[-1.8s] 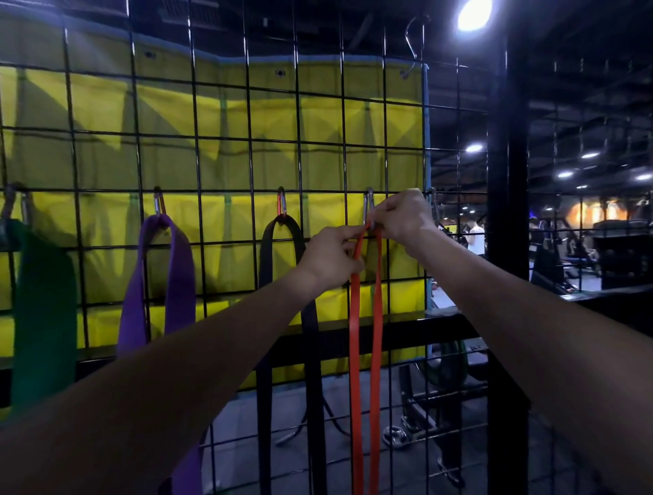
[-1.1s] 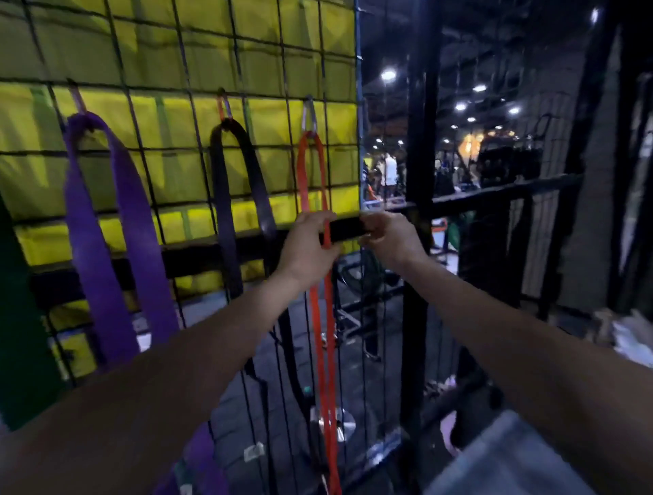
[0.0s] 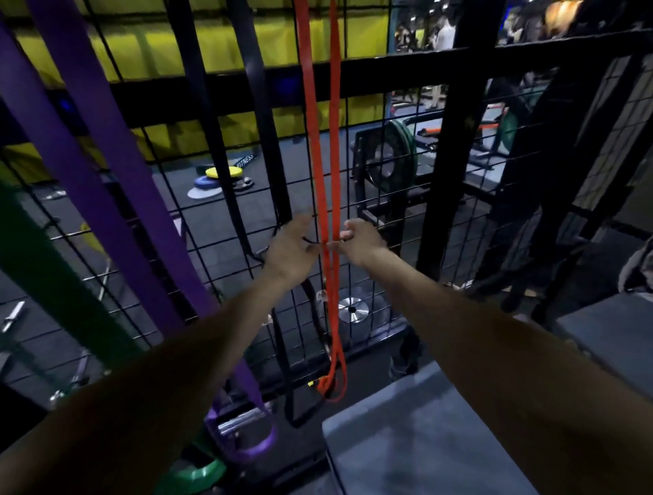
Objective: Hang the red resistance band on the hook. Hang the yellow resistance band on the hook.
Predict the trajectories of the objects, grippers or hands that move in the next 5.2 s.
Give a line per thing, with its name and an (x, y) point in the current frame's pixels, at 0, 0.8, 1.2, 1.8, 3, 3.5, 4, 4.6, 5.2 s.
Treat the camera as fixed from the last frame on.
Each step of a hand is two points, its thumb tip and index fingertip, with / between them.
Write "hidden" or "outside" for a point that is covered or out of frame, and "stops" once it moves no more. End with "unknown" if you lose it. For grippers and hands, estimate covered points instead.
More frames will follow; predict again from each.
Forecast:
red resistance band: (329, 219) (360, 223) (352, 267) (348, 336) (359, 333) (357, 196) stops
left hand: (318, 240)/(315, 219) (315, 270)/(313, 246) (329, 363)/(334, 342) (343, 384)/(349, 382) (330, 388)/(325, 384) (359, 398)/(356, 394) (513, 449)/(505, 430) outside outside
right hand: (325, 244)/(330, 237) (359, 261)/(354, 260) (352, 349)/(350, 347) (354, 396)/(350, 399) (359, 378)/(363, 380) (373, 384)/(380, 372) (527, 454)/(535, 445) outside outside

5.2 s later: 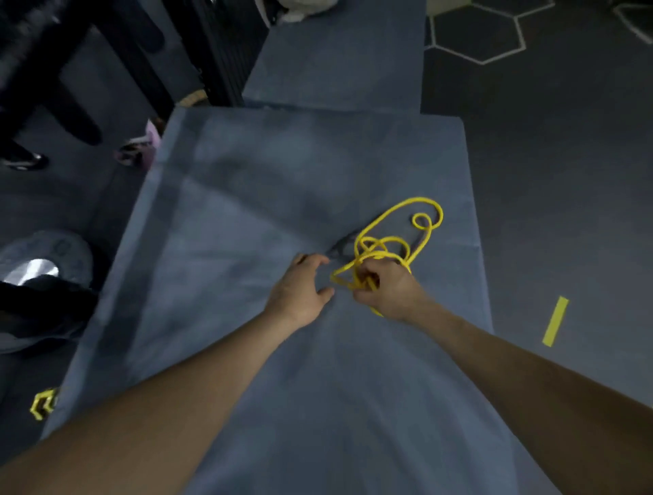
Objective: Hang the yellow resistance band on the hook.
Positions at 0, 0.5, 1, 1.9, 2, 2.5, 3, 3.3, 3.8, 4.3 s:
yellow resistance band: (388, 250) outside hidden hidden hidden hidden hidden hidden hidden hidden
left hand: (332, 288)/(326, 258) outside/(12, 231) unknown
right hand: (354, 294)/(357, 290) outside unknown

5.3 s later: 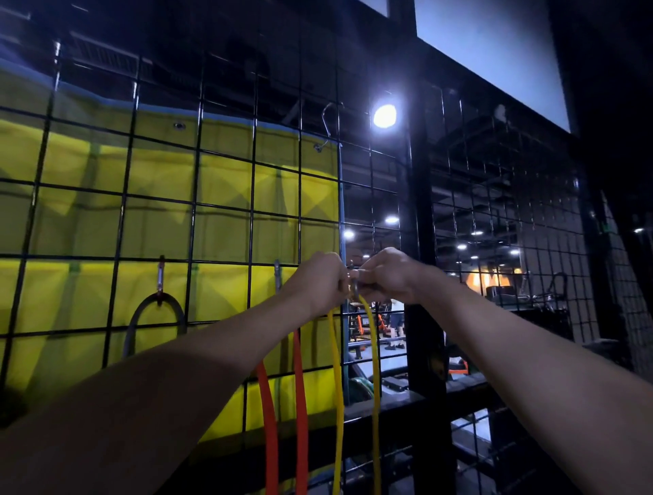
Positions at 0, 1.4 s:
yellow resistance band: (357, 388) (382, 465)
left hand: (348, 288)/(345, 296) (361, 345)/(358, 316)
right hand: (352, 277)/(357, 288) (375, 348)/(374, 324)

